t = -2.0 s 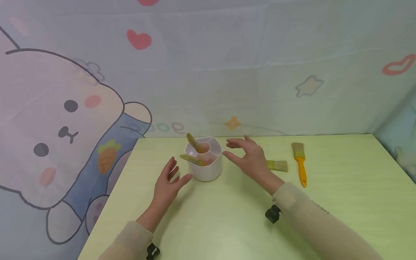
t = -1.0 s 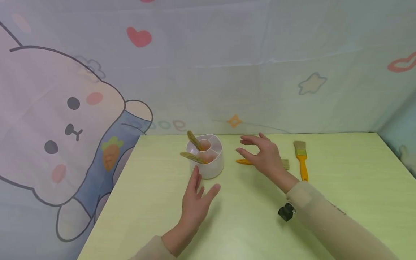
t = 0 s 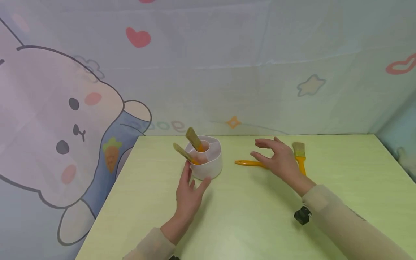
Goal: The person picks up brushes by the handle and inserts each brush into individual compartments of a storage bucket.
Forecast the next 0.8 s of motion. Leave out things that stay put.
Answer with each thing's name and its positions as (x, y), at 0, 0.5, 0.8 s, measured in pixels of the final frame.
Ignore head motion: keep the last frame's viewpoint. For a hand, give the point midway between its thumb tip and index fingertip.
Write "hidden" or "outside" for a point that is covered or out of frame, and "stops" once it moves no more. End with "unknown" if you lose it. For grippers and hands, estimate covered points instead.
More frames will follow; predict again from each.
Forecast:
right hand: (249, 147) (259, 148) (263, 148)

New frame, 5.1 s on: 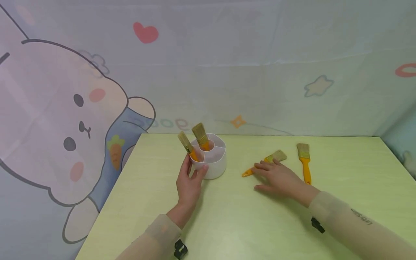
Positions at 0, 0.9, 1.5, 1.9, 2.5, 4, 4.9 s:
paintbrush with orange handle: (265, 163) (271, 178) (273, 179) (271, 179) (266, 177) (261, 172) (260, 173)
right hand: (250, 175) (266, 193) (275, 185) (272, 181) (263, 175) (259, 172) (258, 171)

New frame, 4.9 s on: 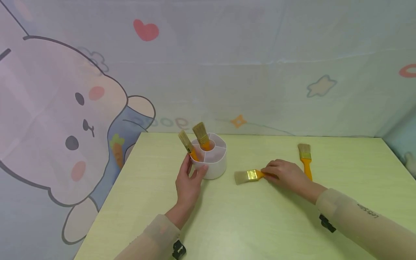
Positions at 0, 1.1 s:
paintbrush with orange handle: (261, 174) (242, 144)
right hand: (259, 172) (241, 147)

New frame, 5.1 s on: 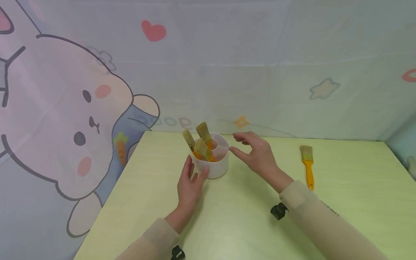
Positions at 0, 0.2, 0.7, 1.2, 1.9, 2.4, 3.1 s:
right hand: (229, 142) (235, 141) (249, 141) (262, 144) (278, 149) (288, 155) unknown

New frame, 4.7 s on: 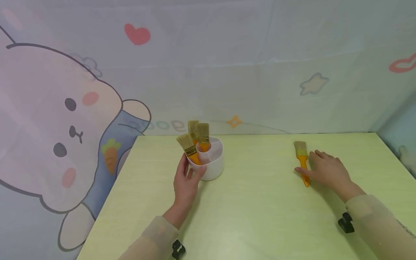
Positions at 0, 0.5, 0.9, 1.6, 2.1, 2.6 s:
paintbrush with orange handle: (303, 162) (303, 162) (299, 162) (294, 160) (292, 159) (291, 159)
right hand: (297, 159) (295, 161) (292, 160) (290, 160) (289, 160) (287, 159)

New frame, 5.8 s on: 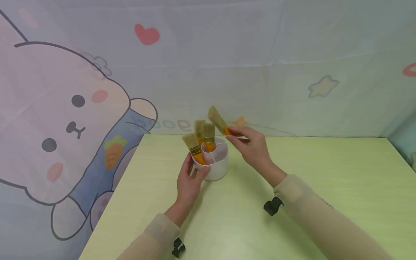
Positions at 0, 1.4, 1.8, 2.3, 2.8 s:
paintbrush with orange handle: (226, 130) (214, 145) (216, 148) (215, 151) (214, 156)
right hand: (225, 134) (214, 147) (216, 150) (215, 150) (220, 150)

